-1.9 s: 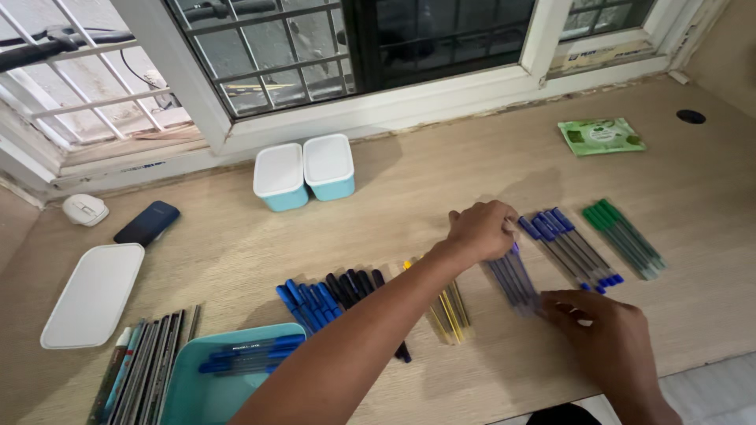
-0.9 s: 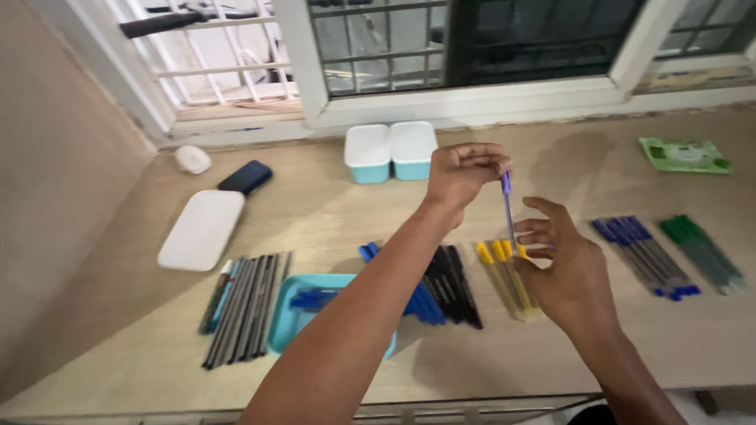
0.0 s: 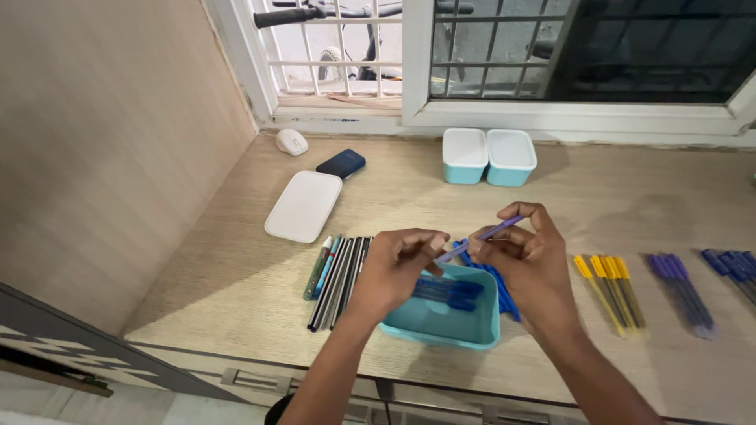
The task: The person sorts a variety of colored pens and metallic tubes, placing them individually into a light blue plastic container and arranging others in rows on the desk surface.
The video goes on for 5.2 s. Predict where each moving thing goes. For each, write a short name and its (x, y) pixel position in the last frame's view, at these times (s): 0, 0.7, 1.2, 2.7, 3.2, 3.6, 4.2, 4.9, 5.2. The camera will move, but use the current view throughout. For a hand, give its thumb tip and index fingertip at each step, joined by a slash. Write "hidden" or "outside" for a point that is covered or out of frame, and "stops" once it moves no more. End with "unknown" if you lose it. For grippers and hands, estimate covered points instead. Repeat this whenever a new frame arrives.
purple-capped pen: (478, 240) (444, 301) (435, 290) (418, 301) (426, 301) stops
left hand: (440, 244)/(449, 238) (412, 296)/(414, 286) (411, 286)/(412, 278) (399, 274)/(403, 270) (397, 278)/(407, 276) (423, 271)/(435, 263) (574, 247)/(587, 241) (663, 290)/(658, 237) (659, 281)/(658, 248)
right hand: (477, 244)/(500, 215) (459, 311)/(462, 296) (456, 302)/(459, 288) (420, 303)/(416, 296) (436, 303)/(430, 297) (449, 290)/(445, 283) (590, 269)/(592, 260) (699, 348)/(713, 317) (703, 343)/(712, 320)

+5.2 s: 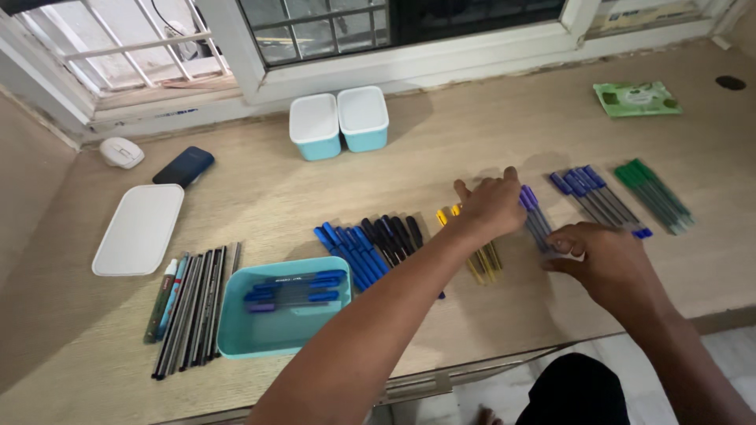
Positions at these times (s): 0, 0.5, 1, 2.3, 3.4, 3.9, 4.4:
purple-capped pen: (543, 222) (544, 226) (502, 194) (291, 237) (284, 320) (285, 307) (286, 304)
left hand: (509, 212)/(507, 179) (515, 203)/(511, 192) (465, 153)/(463, 134) (248, 284)/(251, 265) (241, 309)/(248, 309) (244, 306)/(251, 301) (240, 298)/(246, 301)
right hand: (543, 266)/(551, 241) (547, 260)/(555, 241) (527, 226)/(530, 204) (277, 247)/(302, 211) (302, 324)/(298, 311) (299, 310)/(298, 304) (299, 311)/(300, 305)

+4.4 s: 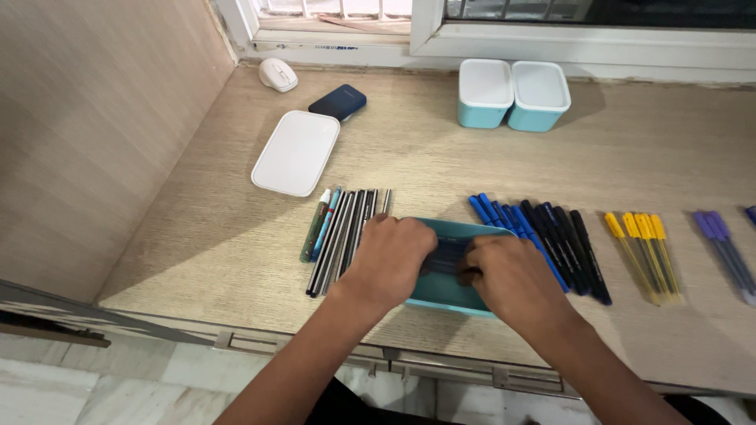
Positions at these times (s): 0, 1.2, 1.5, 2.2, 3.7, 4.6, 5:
purple-capped pen: (734, 253) (734, 253) (734, 253) (744, 247) (492, 237) (427, 275) (429, 276)
left hand: (419, 248)/(423, 252) (692, 240)/(722, 213) (704, 270)/(700, 202) (732, 214)/(739, 179) (508, 226)/(506, 211) (394, 276)/(407, 274) (393, 258)/(402, 264)
right hand: (468, 277)/(468, 273) (735, 282)/(743, 260) (745, 326)/outside outside (520, 211)/(523, 176) (452, 289)/(438, 271) (457, 284)/(438, 276)

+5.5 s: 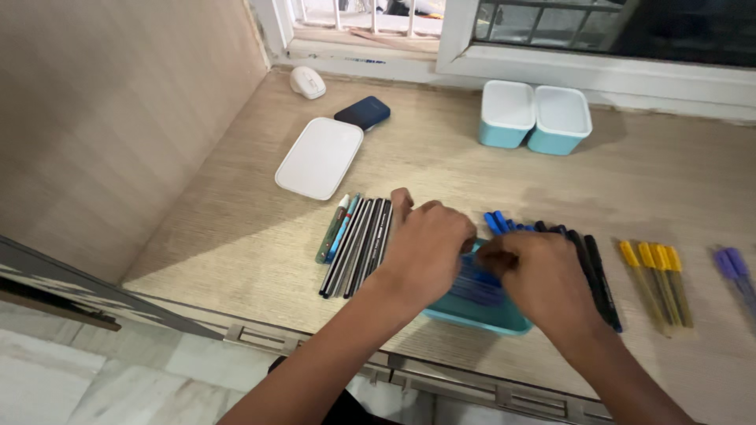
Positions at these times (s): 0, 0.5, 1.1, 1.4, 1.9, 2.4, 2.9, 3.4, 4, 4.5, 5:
purple-capped pen: (744, 280) (744, 280) (744, 280) (744, 280) outside outside (744, 228) (577, 208) (476, 239) (461, 301) (442, 300)
left hand: (445, 247)/(463, 255) (618, 240)/(628, 240) (741, 287)/outside (720, 302)/(750, 227) outside/(744, 226) outside (728, 169)/(736, 135) (580, 140)/(589, 108) (470, 262)/(484, 216) (428, 281)/(439, 285) (425, 265)/(441, 270)
right hand: (489, 261)/(484, 251) (644, 247)/(635, 235) outside outside outside outside (732, 230)/(743, 220) (578, 214)/(583, 178) (475, 246)/(506, 199) (467, 312)/(465, 295) (465, 305)/(461, 290)

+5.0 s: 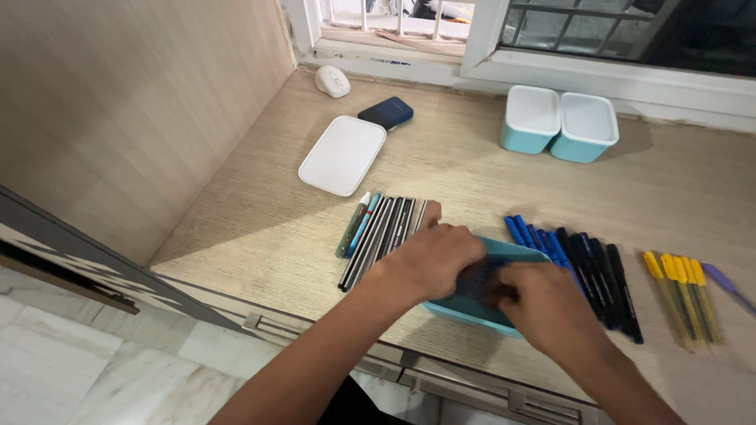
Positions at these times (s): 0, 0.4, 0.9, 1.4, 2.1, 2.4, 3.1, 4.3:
purple-capped pen: (472, 297) (475, 294) (476, 293) (489, 300) stops
purple-capped pen: (732, 290) (732, 290) (732, 290) (732, 290) (732, 290) outside outside (459, 288)
left hand: (454, 263)/(470, 268) (462, 259)/(469, 266) (467, 266)/(467, 265) (560, 240)/(583, 236) outside outside outside (433, 274)/(441, 250)
right hand: (495, 304)/(491, 290) (495, 306)/(492, 292) (495, 300)/(495, 291) (596, 259)/(597, 243) outside outside outside (495, 306)/(457, 280)

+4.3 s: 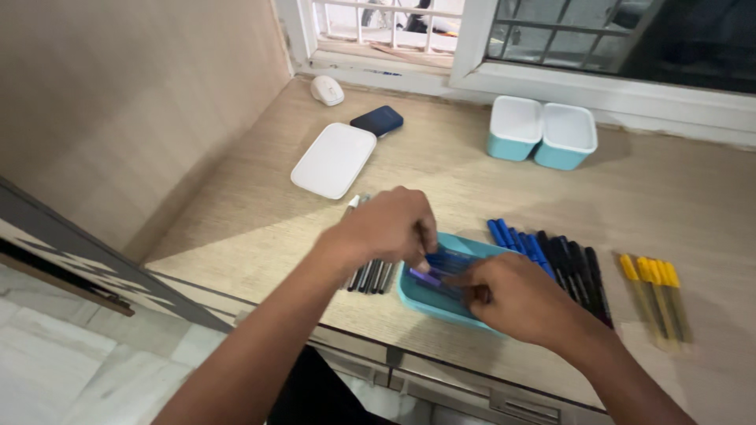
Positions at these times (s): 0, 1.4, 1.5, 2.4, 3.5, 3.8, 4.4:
purple-capped pen: (444, 284) (460, 299) (460, 299) (460, 299) (460, 299) (460, 299) hidden
yellow-capped pen: (680, 305) (680, 305) (680, 305) (680, 305) (680, 305) (694, 301) (691, 227)
left hand: (419, 270)/(427, 249) (476, 237)/(479, 238) (493, 228)/(503, 226) (693, 272)/(703, 269) (685, 272)/(697, 259) (683, 255)/(690, 250) (651, 174)/(652, 161)
right hand: (478, 302)/(443, 278) (509, 248)/(502, 241) (523, 232)/(520, 224) (733, 290)/(731, 281) (709, 364)/(723, 307) (717, 354)/(740, 309) (709, 277)/(711, 244)

